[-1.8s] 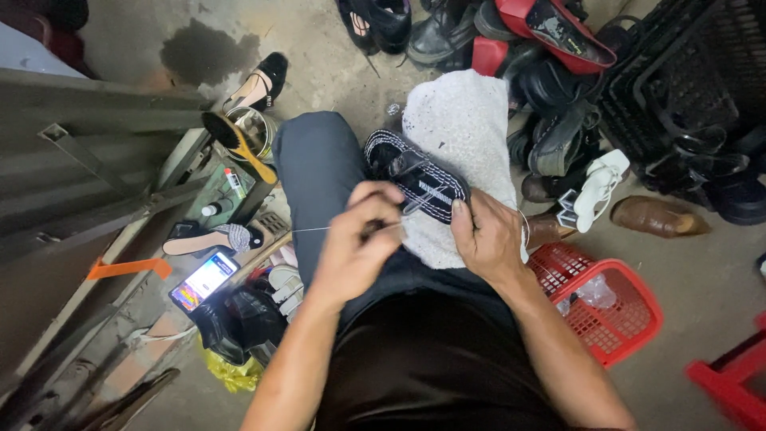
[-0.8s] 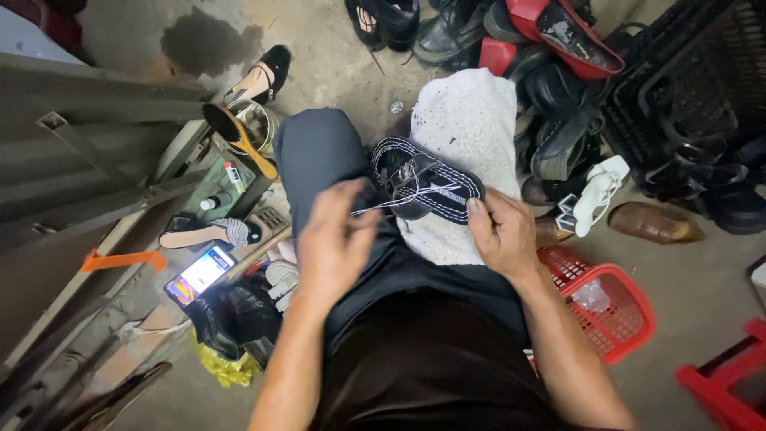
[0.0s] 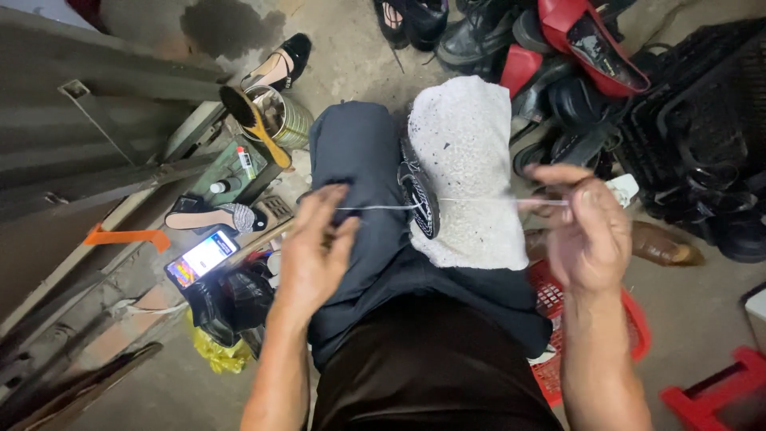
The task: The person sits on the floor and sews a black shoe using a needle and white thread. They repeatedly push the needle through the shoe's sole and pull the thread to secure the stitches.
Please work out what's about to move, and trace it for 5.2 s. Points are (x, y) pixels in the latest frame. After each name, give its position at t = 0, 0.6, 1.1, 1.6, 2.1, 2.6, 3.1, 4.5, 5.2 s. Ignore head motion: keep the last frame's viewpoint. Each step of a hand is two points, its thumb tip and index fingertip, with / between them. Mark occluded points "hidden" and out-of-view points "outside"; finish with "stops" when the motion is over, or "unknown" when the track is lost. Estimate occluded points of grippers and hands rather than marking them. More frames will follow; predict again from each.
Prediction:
black sandal with white stitching: (418, 189) (431, 187) (452, 185) (454, 182) (452, 182) (439, 183) (436, 219) (419, 330) (373, 202)
wooden-handled sewing awl: (334, 223) (427, 233) (446, 198) (479, 206) hidden hidden hidden (390, 342) (351, 196)
white thread: (413, 206) (360, 215) (386, 201) (402, 193) (402, 193) (402, 193) (480, 230) (402, 351) (350, 235)
left hand: (353, 222)/(348, 189) (431, 235)/(442, 216) (438, 221)/(451, 208) (468, 229)/(488, 213) (454, 232)/(480, 217) (439, 231)/(460, 221) (414, 252)/(428, 229) (386, 359)/(407, 331) (345, 205)/(363, 191)
right hand: (578, 195)/(555, 220) (444, 237)/(474, 242) (499, 215)/(515, 228) (502, 211)/(510, 226) (489, 219)/(506, 232) (469, 220)/(484, 241) (561, 204)/(542, 201) (446, 328)/(434, 306) (391, 188)/(380, 174)

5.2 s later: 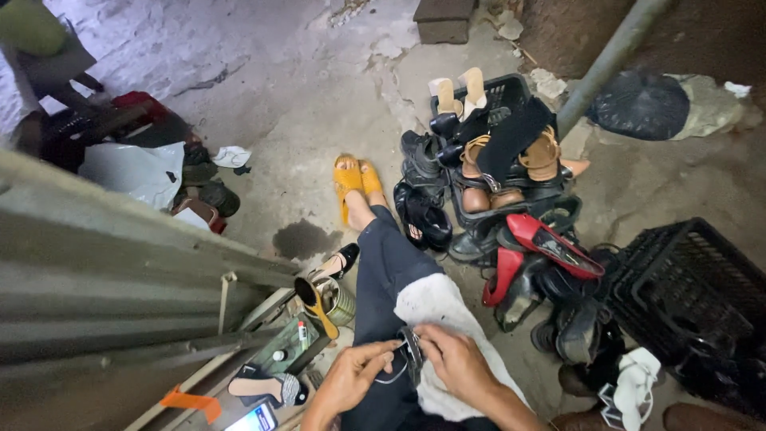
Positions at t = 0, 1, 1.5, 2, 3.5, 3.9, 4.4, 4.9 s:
black sandal with white stitching: (410, 353) (400, 344) (402, 349) (402, 345) (418, 337) (426, 334) (414, 343) (424, 337)
white thread: (394, 377) (390, 356) (389, 347) (387, 353) (411, 345) hidden hidden hidden
right hand: (423, 342)/(415, 332) (403, 344)/(390, 315) (434, 353)/(422, 364) (396, 354)/(389, 321) (422, 344)/(421, 315) (432, 347)/(438, 323) (422, 361)/(423, 332) (426, 347)/(433, 325)

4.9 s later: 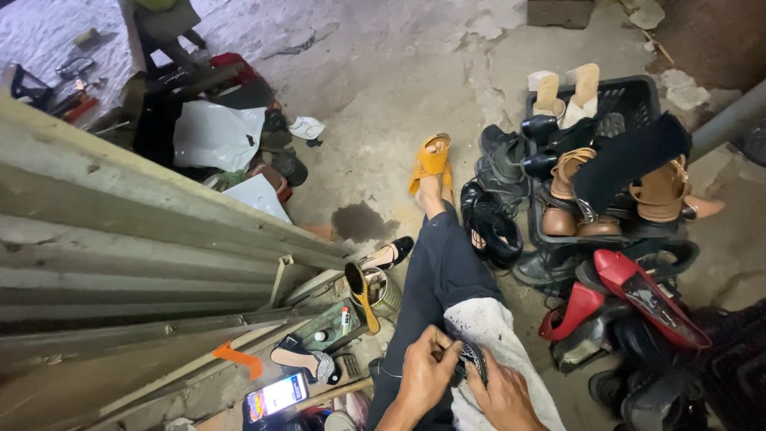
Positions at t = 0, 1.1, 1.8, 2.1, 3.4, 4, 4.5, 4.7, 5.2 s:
white thread: hidden (465, 354) (467, 354) (461, 352) hidden (403, 367) (441, 362) (454, 360) (418, 349)
left hand: (458, 343)/(444, 354) (461, 354)/(467, 343) (460, 357)/(466, 342) (462, 356)/(458, 340) (455, 361)/(453, 329) (471, 359)/(467, 359) (453, 369)/(452, 364) (455, 366)/(453, 362) (456, 359)/(459, 360)

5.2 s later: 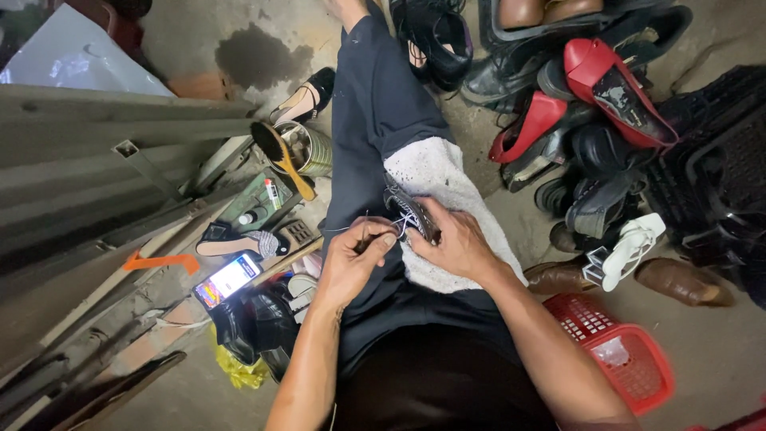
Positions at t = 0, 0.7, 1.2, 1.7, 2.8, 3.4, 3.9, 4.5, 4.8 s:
black sandal with white stitching: (409, 212) (407, 215) (410, 214) (408, 214) (410, 213) (409, 222) (378, 218) (379, 225) (393, 215)
wooden-handled sewing awl: (375, 238) (384, 227) (385, 248) hidden hidden (382, 249) (352, 239) (361, 250) (381, 244)
white thread: (347, 229) (341, 233) (348, 231) (393, 219) (355, 272) (401, 233) (380, 222) (390, 231) (322, 269)
left hand: (394, 231)/(398, 228) (390, 221)/(398, 220) (402, 245)/(406, 244) (395, 227)/(387, 233) outside (399, 249)/(396, 228) (363, 236)/(362, 217) (376, 242)/(374, 227) (393, 236)/(400, 232)
right hand: (408, 235)/(413, 205) (408, 238)/(411, 208) (408, 236)/(411, 208) (407, 237)/(410, 209) (414, 231)/(418, 205) (408, 249)/(418, 214) (516, 203)/(528, 189) (402, 239)/(413, 249) (437, 235)/(430, 217)

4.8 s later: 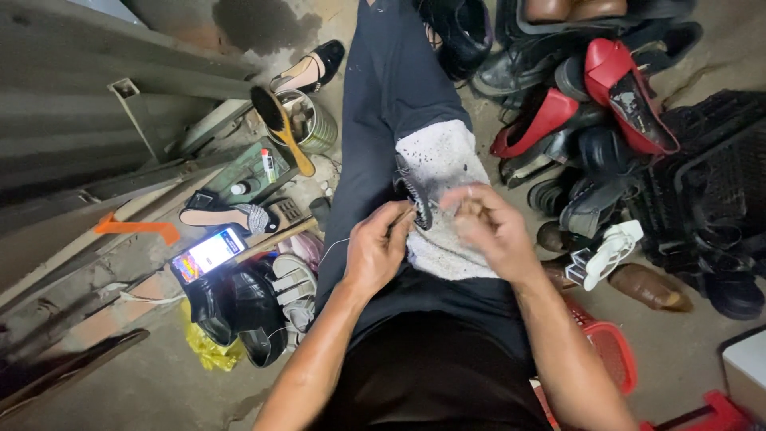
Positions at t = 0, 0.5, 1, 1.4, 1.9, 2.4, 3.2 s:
black sandal with white stitching: (414, 194) (449, 185) (466, 194) (470, 189) (469, 190) (454, 199) (419, 206)
wooden-handled sewing awl: (399, 223) (462, 206) (458, 198) (483, 210) (484, 210) hidden hidden
white thread: (336, 244) (367, 240) (470, 209) (395, 234) (395, 234) (395, 234) (408, 244)
left hand: (412, 216)/(419, 212) (466, 203)/(480, 195) (445, 223)/(457, 202) (479, 224)/(497, 205) (474, 222)/(498, 205) (432, 225)/(463, 205) (393, 217)/(410, 207)
right hand: (460, 217)/(453, 199) (468, 220)/(487, 223) (503, 210)/(502, 222) (511, 199)/(504, 205) (509, 197)/(505, 205) (465, 209)/(479, 219) (433, 217)/(438, 211)

